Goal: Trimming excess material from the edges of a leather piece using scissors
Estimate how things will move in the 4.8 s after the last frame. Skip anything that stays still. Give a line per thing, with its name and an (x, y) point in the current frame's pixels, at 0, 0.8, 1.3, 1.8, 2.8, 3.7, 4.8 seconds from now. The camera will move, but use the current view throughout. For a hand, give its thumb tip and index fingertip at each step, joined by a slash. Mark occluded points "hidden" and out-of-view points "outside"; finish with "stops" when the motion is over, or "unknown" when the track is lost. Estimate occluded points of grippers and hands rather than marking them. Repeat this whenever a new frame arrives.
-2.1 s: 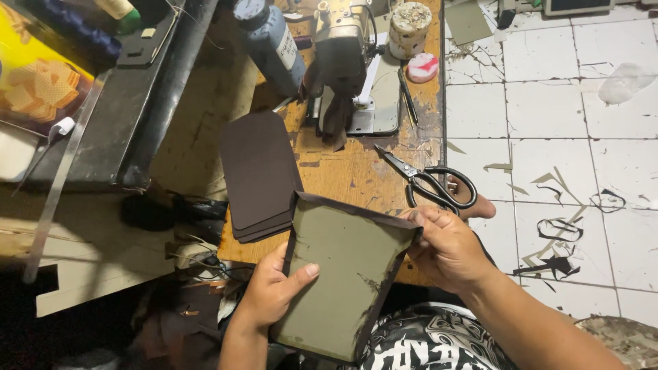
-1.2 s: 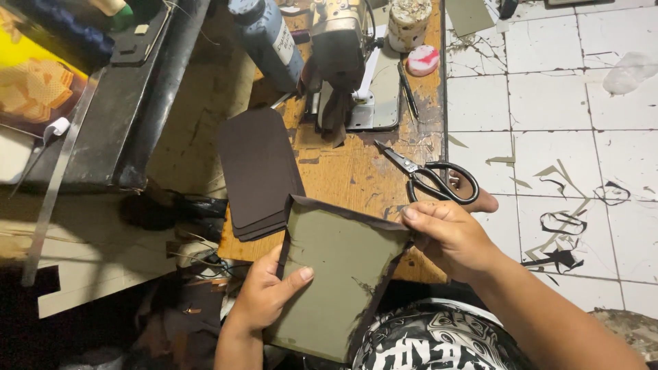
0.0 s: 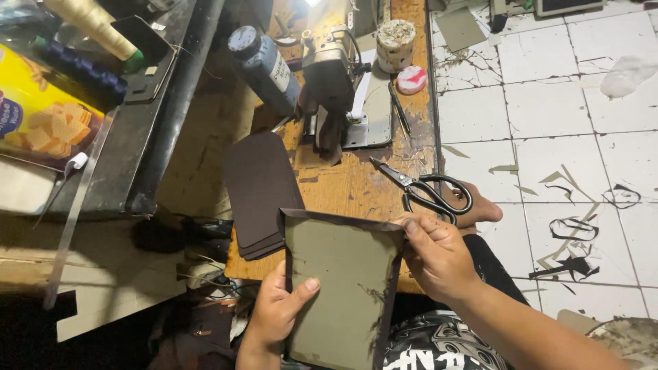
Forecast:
olive-green panel with dark brown leather edging: (338, 294) (342, 283) (325, 284) (324, 297) (333, 295) (343, 283) (332, 285)
left hand: (313, 282)/(316, 261) (318, 274)/(317, 250) (301, 275)/(304, 253) (299, 286)/(304, 263) (308, 281)/(310, 259) (319, 274)/(319, 254) (309, 275)/(311, 257)
right hand: (408, 225)/(393, 224) (401, 210)/(385, 217) (390, 212)/(379, 222) (389, 225)/(387, 240) (395, 214)/(383, 218) (393, 208)/(388, 224) (394, 202)/(384, 211)

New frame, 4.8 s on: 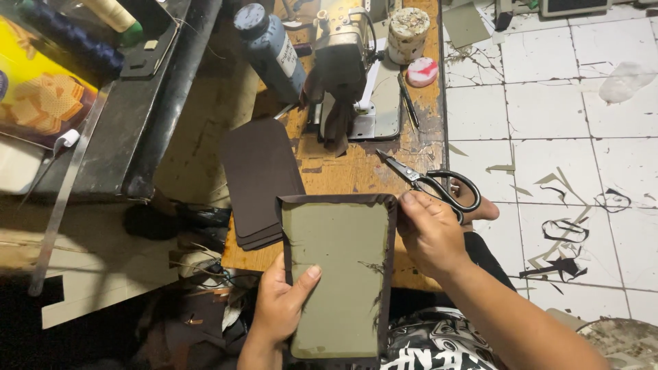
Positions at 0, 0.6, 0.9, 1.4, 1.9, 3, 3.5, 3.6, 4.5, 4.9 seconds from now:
olive-green panel with dark brown leather edging: (337, 280) (335, 277) (335, 277) (336, 278) (337, 279) (336, 282) (329, 282) (330, 283) (331, 295) (331, 297)
left hand: (314, 269)/(315, 250) (313, 269)/(312, 248) (315, 271)/(313, 250) (316, 272)/(314, 252) (316, 273)/(314, 254) (313, 269)/(313, 250) (309, 267)/(311, 245) (311, 269)/(312, 247) (318, 281)/(325, 258) (320, 283)/(329, 262)
right hand: (404, 197)/(394, 206) (400, 207)/(395, 206) (398, 207)/(395, 206) (407, 208)/(393, 210) (403, 210)/(395, 212) (399, 199)/(382, 204) (391, 199)/(383, 219) (393, 201)/(384, 221) (404, 231)/(409, 248) (398, 241)/(398, 242)

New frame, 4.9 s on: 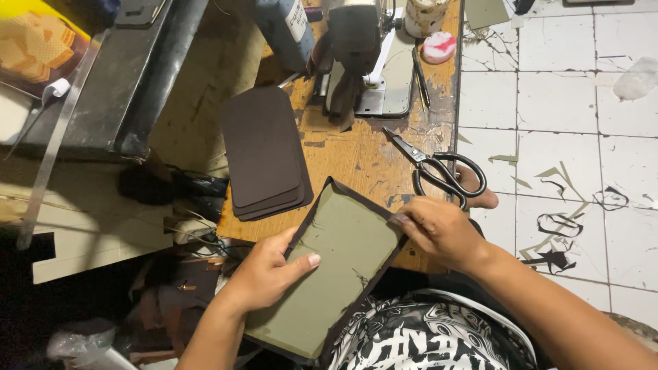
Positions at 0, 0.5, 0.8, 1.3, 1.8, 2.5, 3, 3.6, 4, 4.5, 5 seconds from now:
olive-green panel with dark brown leather edging: (327, 269) (325, 276) (303, 233) (297, 222) (296, 232) (304, 230) (300, 232) stops
left hand: (317, 255)/(327, 235) (316, 263)/(325, 238) (225, 229)/(263, 228) (345, 245)/(325, 222) (344, 255)/(329, 239) (341, 263)/(319, 232) (337, 266)/(315, 236) (334, 268)/(312, 237) (332, 268)/(310, 237) (324, 270)/(308, 238) (325, 272)/(305, 237)
right hand: (399, 220)/(399, 220) (396, 228)/(396, 237) (422, 185)/(419, 205) (410, 195)/(393, 210) (396, 213)/(390, 222) (411, 197)/(398, 198) (407, 200)/(404, 202) (403, 200)/(405, 204) (399, 206)/(406, 212) (396, 214)/(397, 228) (399, 211)/(415, 230)

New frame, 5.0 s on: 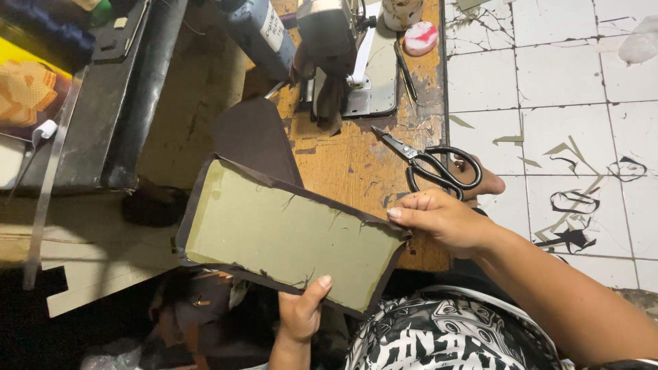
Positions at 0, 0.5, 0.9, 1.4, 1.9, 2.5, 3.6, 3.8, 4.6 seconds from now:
olive-green panel with dark brown leather edging: (293, 238) (294, 240) (293, 245) (293, 252) (289, 260) (294, 263) (289, 263) stops
left hand: (326, 279)/(303, 246) (327, 283)/(310, 249) (328, 280)/(305, 247) (338, 276)/(333, 274) (339, 282)/(311, 258) (344, 278)/(316, 257) (338, 280)/(321, 261) (333, 281)/(327, 300) (338, 277)/(318, 253)
right hand: (392, 213)/(409, 230) (383, 216)/(407, 233) (396, 196)/(387, 212) (397, 206)/(393, 217) (399, 210)/(393, 211) (402, 208)/(400, 215) (398, 203)/(392, 211) (389, 212)/(397, 217) (404, 201)/(388, 210)

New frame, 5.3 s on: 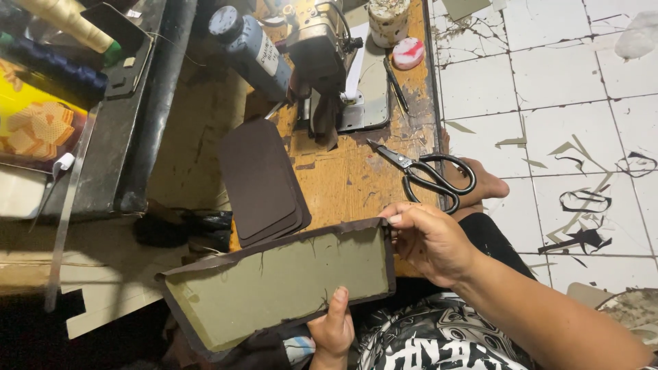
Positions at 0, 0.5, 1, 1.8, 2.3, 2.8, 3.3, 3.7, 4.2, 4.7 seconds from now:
olive-green panel with dark brown leather edging: (284, 284) (281, 285) (292, 277) (285, 289) (281, 295) (286, 288) (291, 281) (300, 271) (287, 272) (283, 265)
left hand: (340, 290)/(335, 289) (342, 290)/(340, 289) (344, 289)/(317, 274) (345, 293)/(338, 288) (346, 293)/(335, 286) (349, 288)/(337, 278) (344, 289)/(334, 283) (346, 287)/(325, 269) (338, 286)/(319, 271) (332, 289)/(312, 268)
right hand: (395, 221)/(383, 221) (388, 221)/(385, 221) (387, 226)/(380, 220) (391, 218)/(383, 222) (390, 216)/(388, 221) (382, 228)/(383, 224) (385, 218)/(380, 218) (386, 216)/(376, 226) (389, 218)/(383, 233) (376, 212)/(376, 229)

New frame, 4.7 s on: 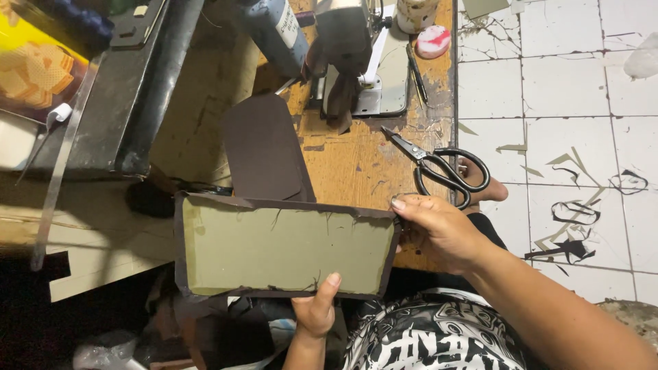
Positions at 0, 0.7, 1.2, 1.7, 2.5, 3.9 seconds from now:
olive-green panel with dark brown leather edging: (289, 248) (293, 245) (295, 243) (297, 242) (295, 247) (330, 245)
left hand: (335, 277)/(317, 253) (334, 279)/(316, 258) (337, 280)/(318, 252) (340, 282)/(324, 255) (336, 276)/(315, 253) (353, 290)/(329, 255)
right hand: (393, 203)/(391, 220) (396, 214)/(392, 229) (393, 212)/(404, 233) (387, 221)/(385, 228) (404, 205)/(395, 216) (393, 228)/(400, 249)

